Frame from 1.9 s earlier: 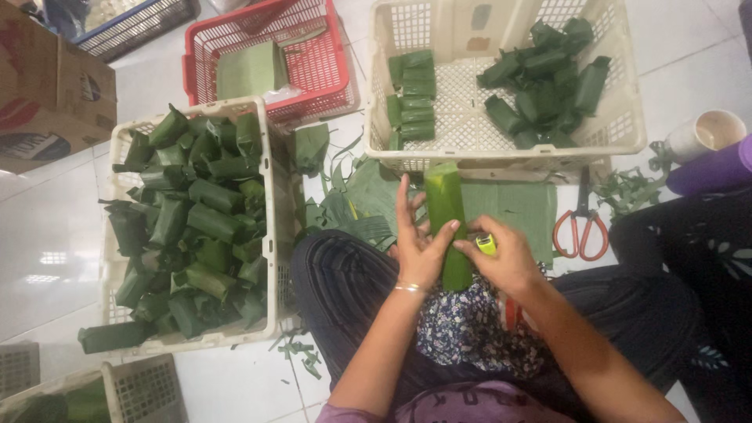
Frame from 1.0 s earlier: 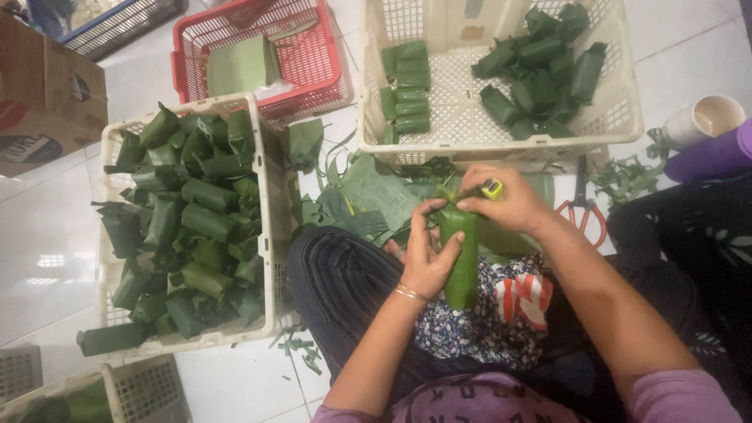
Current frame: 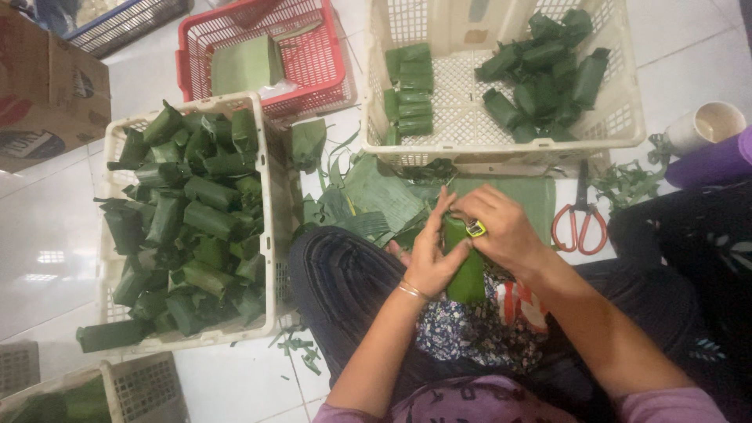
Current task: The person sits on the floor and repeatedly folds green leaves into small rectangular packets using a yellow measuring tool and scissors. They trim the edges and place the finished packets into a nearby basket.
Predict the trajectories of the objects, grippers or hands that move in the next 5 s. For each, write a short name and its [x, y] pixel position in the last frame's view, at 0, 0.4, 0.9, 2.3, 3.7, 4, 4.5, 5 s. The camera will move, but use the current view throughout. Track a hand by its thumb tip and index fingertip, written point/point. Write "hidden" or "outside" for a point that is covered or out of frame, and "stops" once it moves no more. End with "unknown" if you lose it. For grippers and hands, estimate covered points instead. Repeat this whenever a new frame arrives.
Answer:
yellow stapler: [475, 228] [510, 209] [500, 186] [499, 191] [510, 248] [514, 241] [571, 208] [612, 217]
bright green leaf packet: [463, 258] [465, 252] [471, 252] [458, 252] [467, 256] [473, 256] [456, 240] [422, 243]
left hand: [465, 247]/[449, 201] [467, 235]/[456, 203] [483, 241]/[465, 196] [434, 218]/[466, 222] [460, 229]/[464, 218] [454, 222]/[473, 222] [422, 214]/[455, 216] [416, 228]/[427, 218]
right hand: [460, 221]/[457, 206] [486, 181]/[478, 191] [478, 170]/[482, 190] [474, 215]/[464, 209] [530, 256]/[496, 236] [507, 215]/[497, 232] [559, 215]/[576, 205] [582, 215]/[602, 215]

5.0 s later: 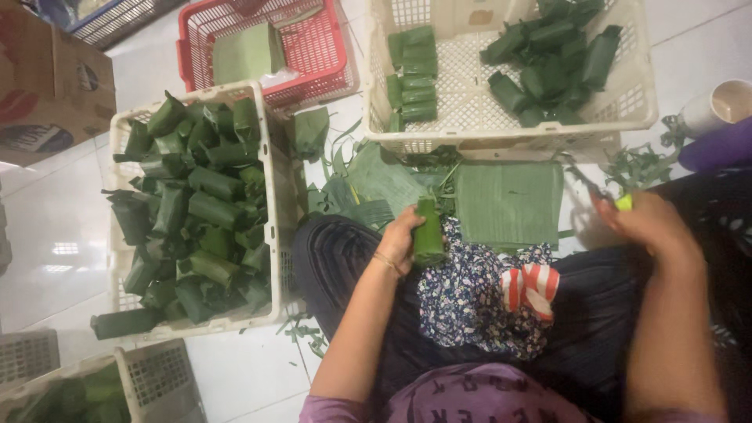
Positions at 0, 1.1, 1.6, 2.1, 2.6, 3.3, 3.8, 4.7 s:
yellow stapler: [623, 203] hidden [502, 226] [565, 199] [550, 193] [417, 194] [481, 168] [454, 190]
orange-handled scissors: [599, 197] [494, 227] [492, 220] [551, 201] [556, 184] [575, 203] stops
bright green leaf packet: [428, 231] [427, 204] [438, 211] [478, 149] [520, 82] stops
banana leaf piece: [385, 179] [385, 179] [385, 179] [385, 179] [405, 189] [389, 175] [412, 169] [408, 169]
left hand: [421, 217]/[432, 207] [431, 215]/[409, 187] [441, 227]/[432, 198] [476, 186]/[469, 151] [402, 161]/[391, 154] [366, 158]/[365, 155] [344, 153]/[364, 152] [404, 174]/[406, 160]
right hand: [591, 202]/[612, 202] [488, 235]/[489, 230] [480, 239]/[484, 220] [542, 203]/[569, 204] [547, 201]/[556, 198] [420, 196]/[420, 189] [456, 167]/[462, 158] [442, 180]/[446, 173]

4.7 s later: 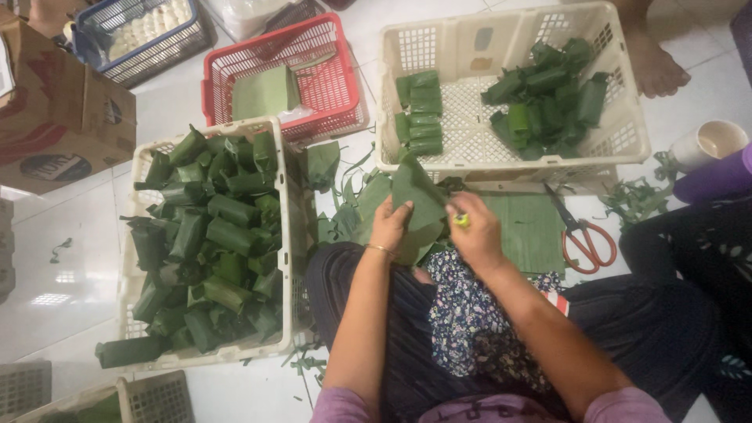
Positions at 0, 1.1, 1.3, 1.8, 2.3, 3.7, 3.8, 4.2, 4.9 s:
yellow stapler: [461, 219] [495, 155] [446, 137] [432, 160] [500, 185] [470, 246] [476, 241] [525, 218] [558, 258]
small leaf-wrapped roll: [425, 147] [425, 147] [425, 147] [445, 164] [467, 182] [443, 217] [445, 207] [485, 201] [541, 223]
banana leaf piece: [417, 197] [463, 220] [478, 242] [482, 238] [435, 202] [451, 219] [452, 209] [490, 203] [542, 223]
dark green banana leaf wrapper: [524, 230] [524, 230] [524, 230] [524, 230] [524, 230] [524, 230] [524, 230] [524, 230] [502, 229]
left hand: [410, 204]/[412, 190] [450, 253]/[445, 243] [461, 262]/[463, 247] [468, 247]/[466, 234] [424, 210]/[418, 199] [448, 230]/[422, 207] [454, 224]/[424, 199] [495, 204]/[462, 185] [461, 233]/[453, 220]
right hand: [449, 209]/[452, 202] [465, 157]/[474, 151] [447, 142]/[443, 132] [442, 171]/[429, 156] [476, 183]/[478, 174] [446, 250]/[457, 224] [452, 246]/[464, 219] [495, 225]/[508, 207] [539, 222]/[549, 223]

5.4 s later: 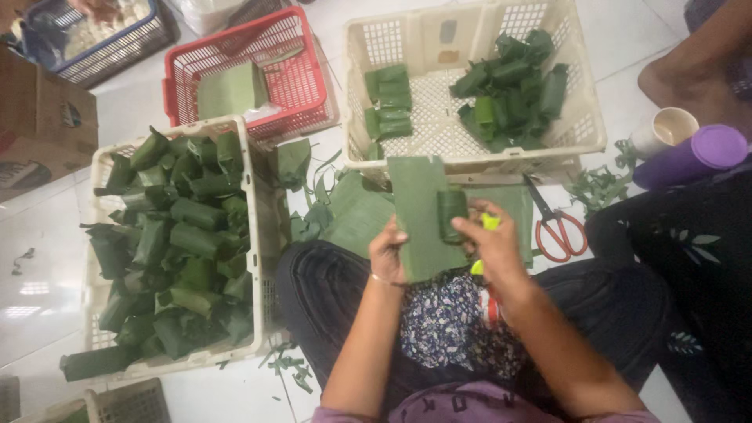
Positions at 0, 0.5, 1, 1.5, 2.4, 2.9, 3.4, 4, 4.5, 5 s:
yellow stapler: [488, 229] [460, 235] [471, 229] [466, 238] [473, 213] [468, 217] [477, 209] [443, 238] [472, 229] [487, 209]
dark green banana leaf wrapper: [423, 217] [411, 225] [409, 221] [419, 216] [418, 251] [418, 265] [424, 263] [412, 273] [415, 259] [376, 224]
left hand: [399, 237]/[419, 203] [422, 221]/[414, 203] [426, 223]/[424, 210] [427, 225]/[417, 201] [439, 247]/[428, 215] [444, 259]/[424, 223] [442, 254]/[419, 221] [445, 260]/[424, 218] [458, 254]/[441, 217] [414, 224]/[386, 205]
right hand: [458, 223]/[468, 206] [430, 235]/[442, 230] [438, 229]/[442, 208] [437, 241]/[441, 212] [448, 211]/[443, 200] [444, 234]/[441, 223] [445, 220]/[440, 212] [433, 234]/[422, 212] [471, 208]/[461, 218] [456, 209]/[448, 196]

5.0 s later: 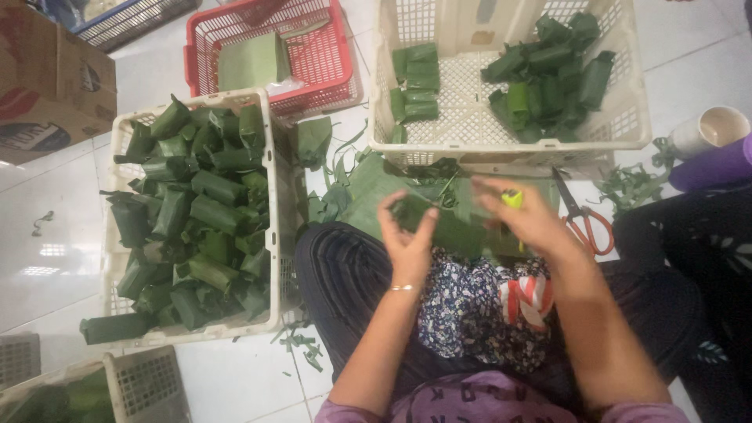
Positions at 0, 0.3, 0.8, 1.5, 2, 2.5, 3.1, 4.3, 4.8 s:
yellow stapler: [513, 202] [514, 201] [484, 200] [468, 224] [475, 249] [516, 250] [519, 192] [491, 247] [497, 226]
orange-handled scissors: [579, 217] [579, 217] [579, 217] [579, 217] [579, 217] [579, 217] [579, 217] [478, 248] [483, 224]
dark green banana leaf wrapper: [414, 213] [461, 221] [455, 244] [456, 250] [460, 259] [472, 259] [478, 251] [429, 256] [404, 234]
left hand: [436, 213]/[408, 191] [422, 221]/[430, 204] [438, 221]/[452, 215] [422, 213]/[446, 211] [440, 223]/[452, 214] [465, 231]/[469, 221] [449, 222]/[475, 223] [431, 228]/[439, 228] [392, 213]/[400, 204]
right hand: [481, 200]/[472, 185] [481, 213]/[478, 195] [459, 217]/[459, 206] [447, 231]/[445, 212] [463, 249]/[447, 226] [533, 256]/[503, 239] [500, 188]/[502, 191] [463, 272]/[473, 230] [479, 235]/[497, 228]

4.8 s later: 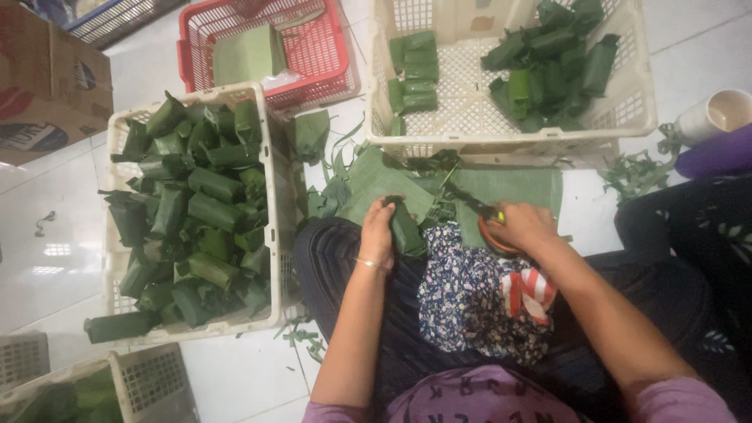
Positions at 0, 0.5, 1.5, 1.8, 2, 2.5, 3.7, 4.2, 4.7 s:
yellow stapler: [499, 217] [507, 243] [489, 181] [468, 198] [455, 205] [462, 192] [430, 117] [447, 109] [473, 199]
orange-handled scissors: [484, 216] [518, 219] stops
small leaf-wrapped roll: [421, 102] [421, 102] [421, 102] [421, 102] [421, 102] [421, 102] [425, 117] [438, 114] [445, 185]
dark green banana leaf wrapper: [405, 228] [472, 213] hidden hidden hidden hidden hidden hidden hidden
banana leaf piece: [383, 183] [383, 183] [404, 165] [403, 168] [401, 162] [431, 187] [466, 218] [447, 203] [419, 191]
left hand: [392, 207]/[400, 197] [431, 196]/[430, 182] [358, 167]/[372, 158] [405, 180]/[407, 169] [408, 189]/[414, 177] [426, 200]/[423, 185] [458, 231]/[459, 217] [443, 208]/[434, 197] [420, 194]/[412, 183]
right hand: [481, 227]/[499, 219] [482, 196]/[479, 204] [459, 179]/[467, 163] [452, 191]/[458, 178] [431, 201]/[438, 191] [435, 194]/[443, 176] [435, 116]/[431, 111] [433, 129]/[439, 98] [444, 195]/[460, 178]

